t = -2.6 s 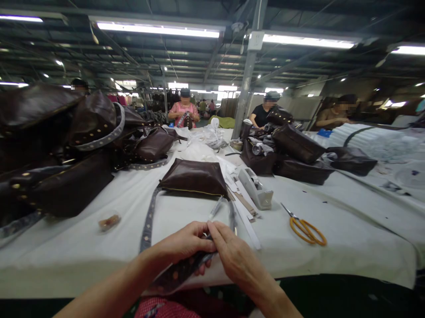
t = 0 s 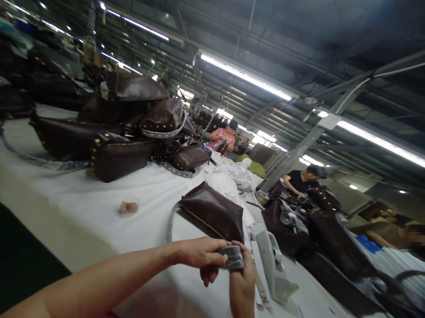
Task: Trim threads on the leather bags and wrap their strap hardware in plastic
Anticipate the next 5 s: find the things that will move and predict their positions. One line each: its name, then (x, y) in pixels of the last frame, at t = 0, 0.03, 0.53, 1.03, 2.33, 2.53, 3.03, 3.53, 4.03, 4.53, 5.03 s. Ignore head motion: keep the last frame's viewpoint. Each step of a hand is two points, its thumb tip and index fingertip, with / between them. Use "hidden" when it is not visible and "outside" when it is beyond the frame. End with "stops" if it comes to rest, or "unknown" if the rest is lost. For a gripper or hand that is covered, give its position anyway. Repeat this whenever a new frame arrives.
dark brown leather bag with studded strap: (212, 215) (213, 213) (211, 207) (209, 203) (212, 206) (216, 206) (219, 207) (225, 212) stops
left hand: (232, 269)/(227, 263) (231, 268)/(225, 262) (226, 249)/(226, 252) (225, 234)/(220, 234) (215, 224)/(211, 226) (209, 223)/(209, 225) (213, 225)/(212, 227) (209, 224)/(210, 224) (211, 227)/(210, 228) (217, 240)/(214, 243) (215, 257)/(212, 260)
right hand: (231, 255)/(233, 242) (230, 255)/(232, 239) (232, 244)/(236, 234) (225, 227)/(223, 219) (220, 224)/(217, 215) (214, 221)/(214, 214) (212, 221)/(215, 217) (274, 272)/(268, 275) (245, 275)/(249, 280) (255, 259)/(249, 270) (249, 253)/(245, 251)

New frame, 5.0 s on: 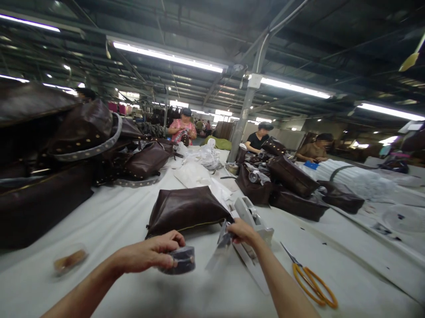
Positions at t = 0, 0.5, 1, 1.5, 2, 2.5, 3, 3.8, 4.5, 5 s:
dark brown leather bag with studded strap: (187, 209) (177, 213) (177, 210) (180, 210) (180, 210) (181, 210) (179, 211) (179, 210) (169, 216) (168, 239)
left hand: (177, 270)/(179, 272) (149, 246)/(156, 254) (154, 250)/(159, 258) (159, 247)/(163, 257) (159, 247)/(163, 256) (161, 249)/(163, 258) (163, 246)/(165, 255) (165, 237)/(168, 242) (168, 210)/(159, 213) (171, 231)/(166, 231)
right hand: (228, 231)/(225, 230) (218, 246)/(211, 236) (228, 241)/(228, 236) (228, 239)/(228, 242) (230, 232)/(228, 234) (228, 235)/(228, 239) (224, 226)/(224, 229) (219, 247)/(214, 252) (199, 211)/(207, 221) (192, 244)/(203, 251)

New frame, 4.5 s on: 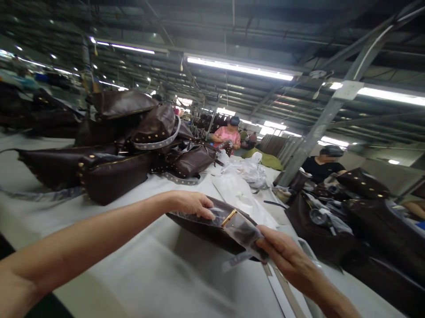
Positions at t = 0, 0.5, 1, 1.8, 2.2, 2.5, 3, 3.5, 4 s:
dark brown leather bag with studded strap: (216, 228) (213, 254) (221, 266) (220, 271) (221, 268) (222, 266) (219, 254) (227, 258) (224, 253)
brown and white paper strip: hidden hidden hidden hidden hidden hidden hidden (300, 298) (287, 293)
left hand: (216, 221)/(206, 220) (219, 248)/(211, 243) (231, 242)/(231, 247) (250, 255)/(238, 254) (245, 258)/(239, 248) (248, 257)/(239, 249) (257, 245)/(246, 240) (258, 240)/(245, 231) (253, 235)/(241, 228)
right hand: (254, 239)/(260, 255) (241, 277)/(251, 292) (244, 252)/(251, 265) (240, 249)/(249, 256) (243, 241)/(246, 248) (264, 284)/(275, 248) (277, 258)/(294, 238) outside/(287, 313) outside

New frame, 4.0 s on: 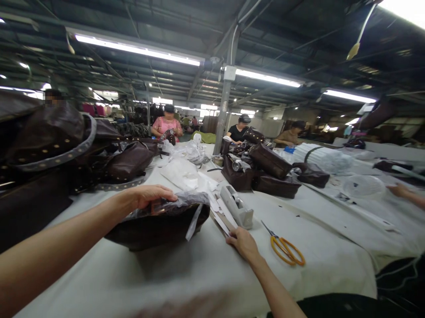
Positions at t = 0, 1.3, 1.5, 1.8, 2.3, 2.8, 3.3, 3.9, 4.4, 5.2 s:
brown and white paper strip: (224, 224) (191, 241) (185, 239) (182, 233) (182, 219) (182, 207) (182, 199) (178, 200) (182, 204) (181, 198)
right hand: (230, 237)/(230, 237) (187, 229)/(188, 239) (182, 216)/(181, 225) (175, 216)/(180, 211) (183, 219)/(186, 212) (187, 216)/(185, 215) (182, 206)/(185, 210) (173, 200)/(175, 197) (175, 196)/(176, 196) (180, 189)/(180, 189)

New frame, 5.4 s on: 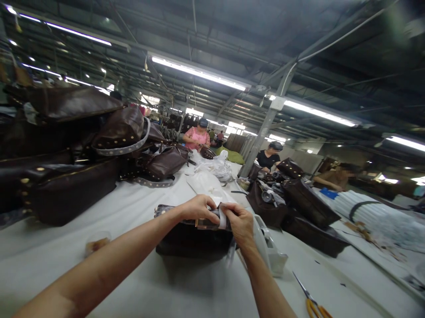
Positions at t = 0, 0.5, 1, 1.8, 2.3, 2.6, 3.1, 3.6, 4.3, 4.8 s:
brown and white paper strip: (222, 216) (223, 215) (223, 215) (219, 207) (220, 213) (220, 214) (222, 213) (222, 214) (222, 218) (223, 218)
right hand: (223, 207)/(221, 206) (224, 206)/(222, 205) (223, 205)/(222, 205) (224, 211)/(225, 213) (221, 211)/(220, 214) (222, 209)/(225, 214) (223, 207)/(224, 214) (222, 210)/(222, 214) (222, 210)/(220, 215) (223, 210)/(221, 210)

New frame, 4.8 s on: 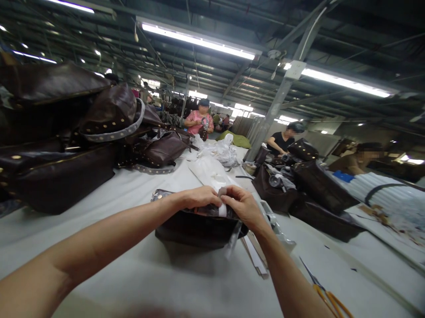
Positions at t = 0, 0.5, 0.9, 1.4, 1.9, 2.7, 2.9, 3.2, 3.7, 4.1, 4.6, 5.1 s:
brown and white paper strip: (222, 207) (225, 211) (224, 222) (224, 224) (224, 228) (227, 219) (225, 221) (225, 222) (224, 213) (222, 212) (287, 196) (355, 250)
right hand: (222, 198)/(221, 198) (231, 210)/(222, 212) (232, 224)/(221, 222) (233, 230)/(220, 223) (231, 236)/(221, 230) (228, 228)/(224, 213) (227, 222)/(223, 221) (224, 230)/(221, 222) (231, 200)/(230, 208) (234, 185)/(232, 192) (323, 190)/(321, 195) (413, 268)/(413, 268)

